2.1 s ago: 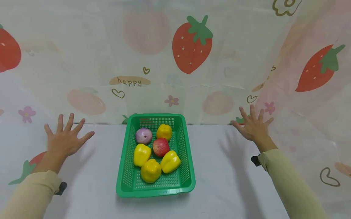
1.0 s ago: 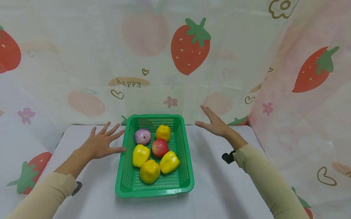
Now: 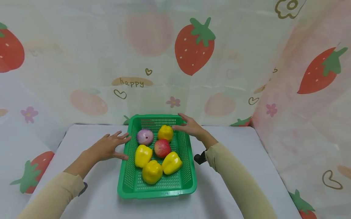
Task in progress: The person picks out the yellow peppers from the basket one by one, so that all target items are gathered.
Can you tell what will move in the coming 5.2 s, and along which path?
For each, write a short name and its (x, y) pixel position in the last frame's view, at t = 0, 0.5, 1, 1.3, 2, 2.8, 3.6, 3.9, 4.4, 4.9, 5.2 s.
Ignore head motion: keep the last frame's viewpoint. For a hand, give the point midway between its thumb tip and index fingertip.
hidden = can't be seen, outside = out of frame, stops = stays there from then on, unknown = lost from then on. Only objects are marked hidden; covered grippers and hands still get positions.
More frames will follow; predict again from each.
yellow bell pepper: (166, 133) (166, 133) (166, 133) (166, 133) (165, 133) (166, 130) (182, 111) (197, 115) (211, 127) (209, 133) (210, 132)
right hand: (173, 120) (167, 122) (165, 123) (165, 124) (164, 128) (165, 126) (181, 108) (195, 113) (208, 123) (208, 128) (208, 129)

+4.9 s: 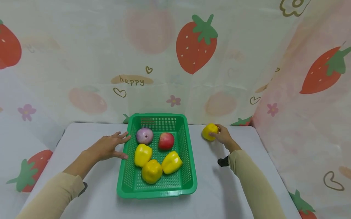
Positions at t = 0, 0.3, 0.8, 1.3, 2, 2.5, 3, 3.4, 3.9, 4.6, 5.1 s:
yellow bell pepper: (172, 162) (172, 162) (172, 162) (172, 162) (172, 162) (172, 162) (172, 162) (172, 162) (172, 164) (170, 159) (170, 148)
right hand: (208, 127) (208, 128) (209, 123) (195, 118) (175, 140) (169, 149) (165, 152) (164, 154) (165, 156) (165, 153) (166, 143)

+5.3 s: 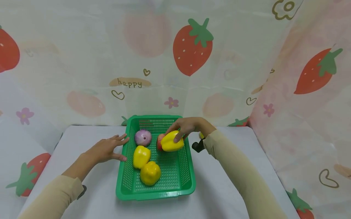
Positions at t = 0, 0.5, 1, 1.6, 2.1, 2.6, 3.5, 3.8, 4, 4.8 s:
yellow bell pepper: (172, 141) (190, 125) (212, 121) (225, 127) (224, 134) stops
right hand: (168, 137) (186, 122) (208, 118) (221, 123) (221, 128) (222, 131) (218, 118) (204, 113) (198, 112) (167, 134)

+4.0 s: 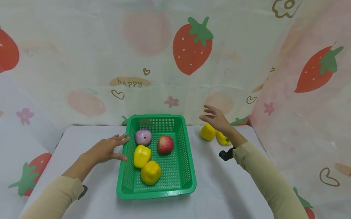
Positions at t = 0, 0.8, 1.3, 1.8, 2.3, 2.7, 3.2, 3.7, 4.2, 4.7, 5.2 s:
yellow bell pepper: (151, 173) (151, 173) (151, 173) (151, 173) (151, 173) (150, 174) (150, 176) (150, 176) (155, 162) (176, 137) (205, 129)
right hand: (198, 111) (168, 134) (157, 149) (151, 161) (149, 167) (147, 168) (147, 170) (147, 171) (152, 158) (171, 135) (198, 125)

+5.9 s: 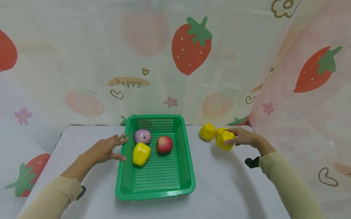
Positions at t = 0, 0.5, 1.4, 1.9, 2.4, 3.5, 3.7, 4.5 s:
yellow bell pepper: (225, 141) (232, 148) (232, 152) stops
right hand: (218, 135) (224, 142) (224, 144) (224, 136) (207, 121) (154, 133) (149, 137) (140, 145)

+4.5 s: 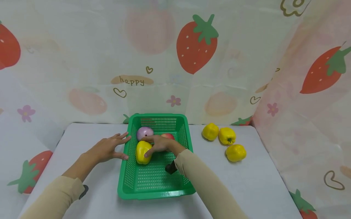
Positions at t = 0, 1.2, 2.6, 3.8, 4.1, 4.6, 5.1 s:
yellow bell pepper: (144, 153) (143, 155) (169, 139) (212, 137) (213, 143) (213, 149) (213, 151)
right hand: (143, 144) (143, 149) (166, 134) (207, 132) (208, 137) (207, 143) (207, 144)

